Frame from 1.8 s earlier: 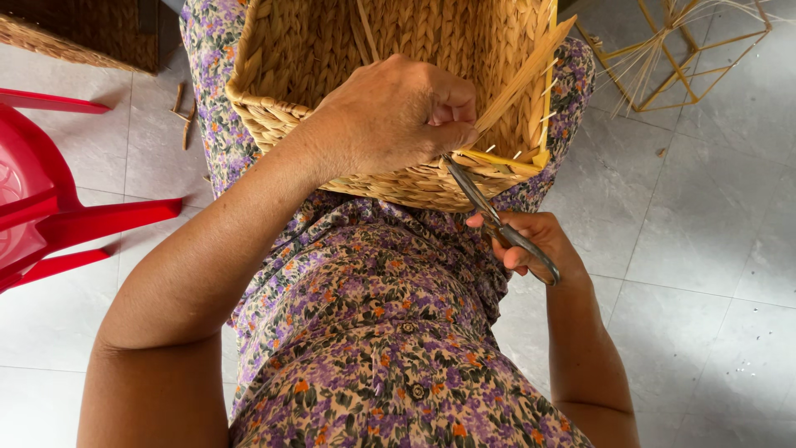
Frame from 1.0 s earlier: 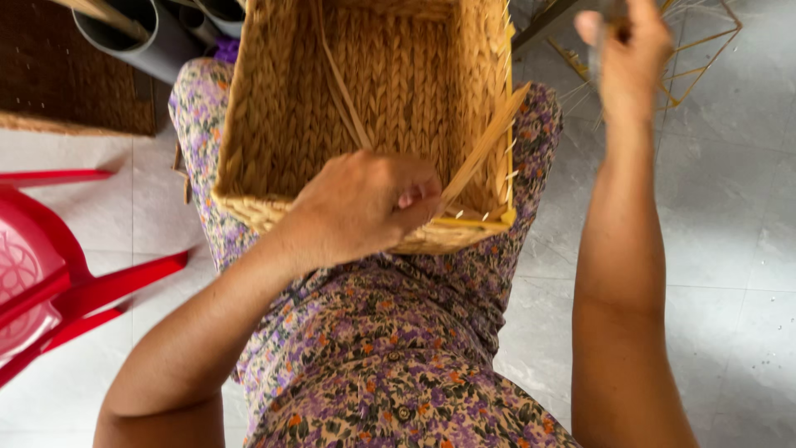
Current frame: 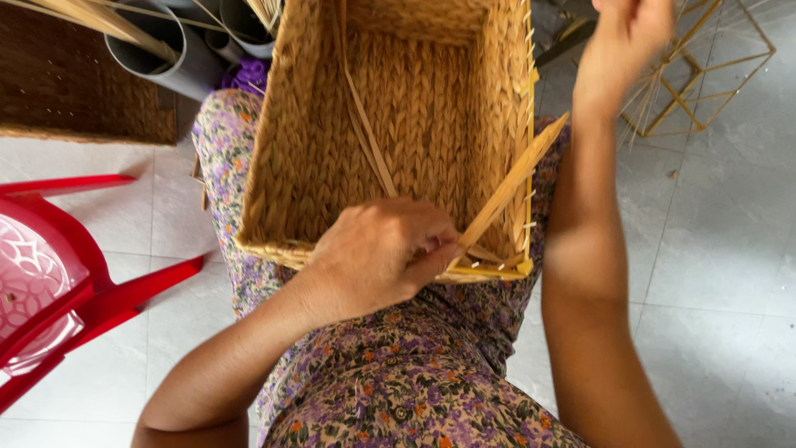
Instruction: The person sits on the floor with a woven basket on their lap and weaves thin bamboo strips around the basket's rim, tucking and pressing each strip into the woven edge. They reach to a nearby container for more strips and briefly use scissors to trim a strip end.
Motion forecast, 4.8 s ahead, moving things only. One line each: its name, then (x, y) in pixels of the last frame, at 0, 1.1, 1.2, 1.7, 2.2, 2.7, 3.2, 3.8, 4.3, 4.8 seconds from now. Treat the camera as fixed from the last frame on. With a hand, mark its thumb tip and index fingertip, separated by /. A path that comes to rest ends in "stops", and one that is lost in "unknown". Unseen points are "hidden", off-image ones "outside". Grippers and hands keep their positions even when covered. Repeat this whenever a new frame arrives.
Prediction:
woven rectangular basket: (392, 124) (392, 155) (390, 159) (390, 166) (388, 166) (390, 170) (391, 159) (391, 167) (385, 161) (388, 167)
short wide pointed weaving strip: (512, 182) (482, 208) (479, 210) (468, 230) (455, 284) (497, 303) (488, 182) (484, 205) (485, 213) (471, 235)
left hand: (450, 252)/(440, 247) (442, 258)/(444, 234) (442, 255)/(441, 234) (447, 248)/(443, 236) (450, 242)/(438, 229) (440, 251)/(446, 241) (463, 235)/(439, 234) (458, 239)/(446, 229) (457, 254)/(451, 229) (452, 252)/(444, 246)
right hand: outside (503, 188)/(478, 175) (501, 189)/(473, 173) (508, 240)/(520, 194) (460, 321)/(468, 329) (587, 387)/(599, 374) (533, 142)/(512, 131) (493, 203)/(484, 182) (488, 213)/(477, 188) (488, 253)/(495, 215)

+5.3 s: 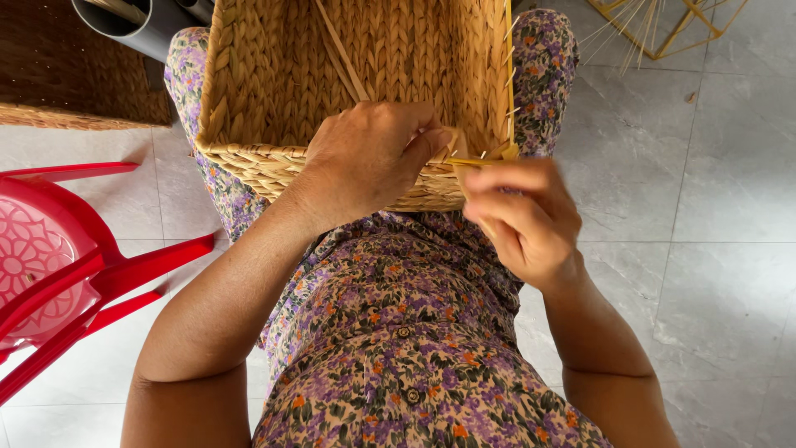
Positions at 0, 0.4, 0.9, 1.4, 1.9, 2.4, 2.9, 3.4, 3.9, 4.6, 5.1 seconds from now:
short wide pointed weaving strip: (463, 168) (474, 208) (474, 88) (476, 117) (462, 120) (459, 134) (463, 141) (507, 181) (486, 125) (467, 145) (467, 156)
left hand: (446, 136)/(421, 142) (437, 167)/(444, 152) (461, 163)/(444, 154) (457, 156)/(440, 142) (451, 156)/(434, 144) (455, 156)/(432, 146) (456, 150)/(434, 148) (447, 175)/(456, 158) (471, 163)/(455, 152) (443, 180)/(440, 147) (447, 185)/(445, 154)
right hand: (467, 200)/(475, 197) (477, 260)/(499, 257) (485, 9)/(507, 9) (491, 93)/(480, 79) (474, 107)/(459, 94) (469, 130)/(459, 121) (468, 187)/(479, 179) (575, 179)/(593, 183) (509, 76)/(491, 77) (480, 133)/(469, 115) (476, 149)/(468, 134)

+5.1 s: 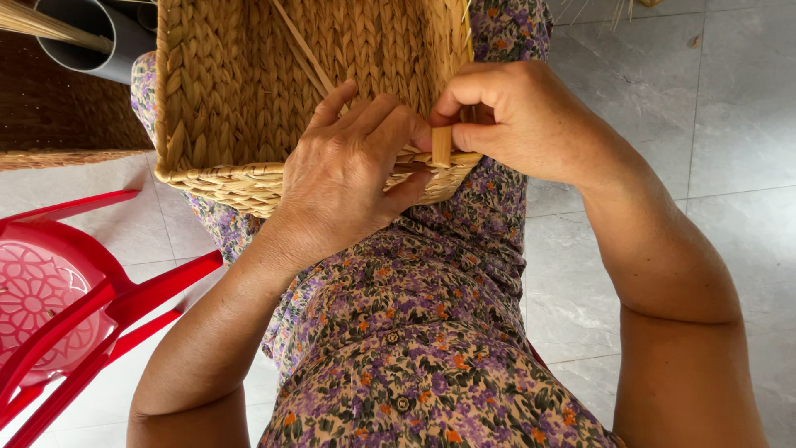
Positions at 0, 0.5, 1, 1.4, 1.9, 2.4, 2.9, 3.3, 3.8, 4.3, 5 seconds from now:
short wide pointed weaving strip: (442, 143) (435, 129) (441, 167) (444, 171) (448, 180) (446, 98) (445, 143) (444, 141) (455, 155) (454, 167) (474, 168)
left hand: (424, 177)/(415, 145) (427, 151)/(406, 145) (428, 141)/(411, 136) (424, 165)/(417, 142) (430, 165)/(446, 141) (442, 148)/(428, 149) (459, 165)/(430, 151) (444, 170)/(428, 134) (437, 153)/(425, 148) (442, 142)/(423, 144) (445, 153)/(436, 140)
right hand: (453, 134)/(442, 119) (471, 139)/(477, 117) (442, 181)/(458, 179) (444, 200)/(445, 188) (456, 234)/(457, 221) (453, 96)/(439, 77) (456, 124)/(450, 114) (460, 119)/(451, 110) (465, 142)/(458, 127) (454, 187)/(468, 182) (485, 182)/(500, 181)

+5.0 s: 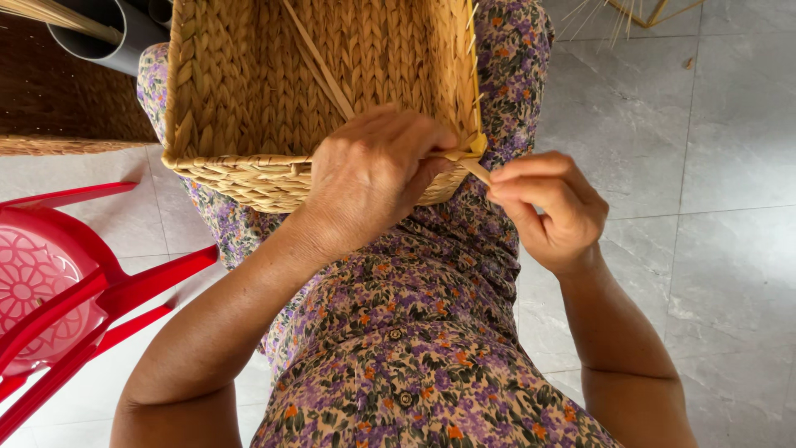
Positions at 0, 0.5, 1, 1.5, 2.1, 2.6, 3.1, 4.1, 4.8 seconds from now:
woven rectangular basket: (323, 72) (325, 73) (325, 71) (325, 72) (326, 65) (325, 60) (319, 29) (325, 66) (326, 64)
short wide pointed weaving strip: (476, 171) (460, 170) (467, 167) (476, 175) (476, 120) (488, 116) (497, 159) (461, 158) (462, 157)
left hand: (449, 155)/(441, 142) (439, 156)/(428, 146) (435, 143)/(419, 132) (442, 159)/(445, 146) (467, 156)/(447, 146) (472, 154)/(456, 150) (474, 165)/(459, 153) (453, 177)/(441, 152) (460, 179)/(441, 150)
right hand: (486, 185)/(501, 185) (461, 180)/(472, 179) (481, 172)/(493, 171) (488, 188)/(510, 188) (493, 81)/(496, 77) (548, 104)/(541, 91) (532, 111)/(526, 98) (468, 142)/(465, 134) (472, 150)/(467, 139)

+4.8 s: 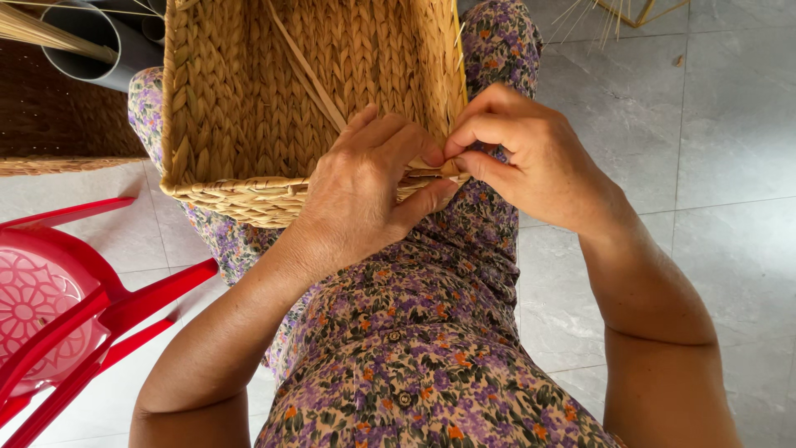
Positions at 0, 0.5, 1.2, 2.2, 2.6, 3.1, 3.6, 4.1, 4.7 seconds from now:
woven rectangular basket: (315, 85) (315, 83) (309, 79) (317, 58) (319, 39) (329, 68) (321, 66) (311, 35) (300, 68)
short wide pointed weaving strip: (449, 167) (455, 183) (466, 153) (463, 156) (482, 171) (468, 176) stops
long thin weaving strip: (311, 72) (311, 72) (311, 72) (311, 72) (311, 72) (311, 72) (326, 106) outside (609, 157)
left hand: (448, 188)/(428, 161) (453, 165)/(436, 164) (430, 184)/(440, 148) (445, 200)/(438, 157) (442, 212)/(442, 170) (294, 90)/(294, 65) (292, 14)/outside (396, 8)/outside (433, 162)/(438, 144)
right hand: (459, 160)/(453, 149) (455, 184)/(461, 173) (482, 145)/(495, 138) (495, 143)/(501, 133) (518, 114)/(503, 121) (499, 6)/(490, 15) (495, 4)/(485, 11) (522, 7)/outside outside

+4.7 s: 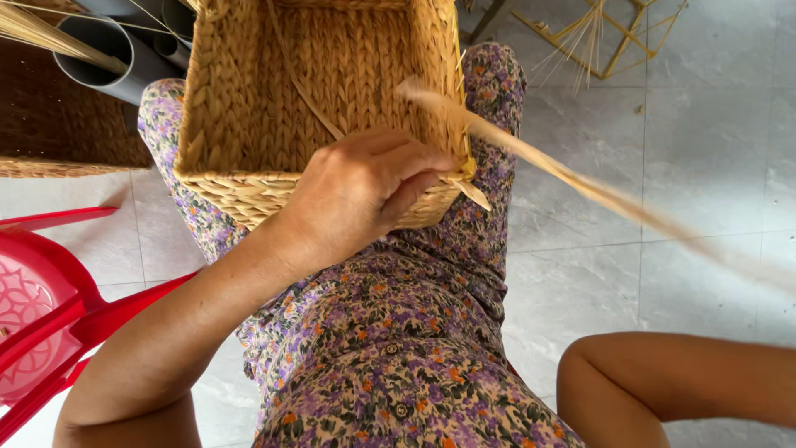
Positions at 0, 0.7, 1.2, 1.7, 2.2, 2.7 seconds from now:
short wide pointed weaving strip: (470, 192) (466, 203) (465, 207) (469, 181) (473, 165) hidden
long thin weaving strip: (585, 187) (484, 189) (480, 187) (460, 183) (604, 212) (640, 105)
left hand: (436, 177)/(441, 161) (438, 184)/(446, 174) (456, 188)/(446, 181) (458, 189)/(448, 178) (456, 178)/(446, 172) (463, 189)/(454, 177)
right hand: (745, 200)/(745, 194) (502, 182)/(503, 177) (491, 178)/(500, 174) (472, 168)/(480, 166) (682, 210)/(672, 180) (726, 61)/(716, 45)

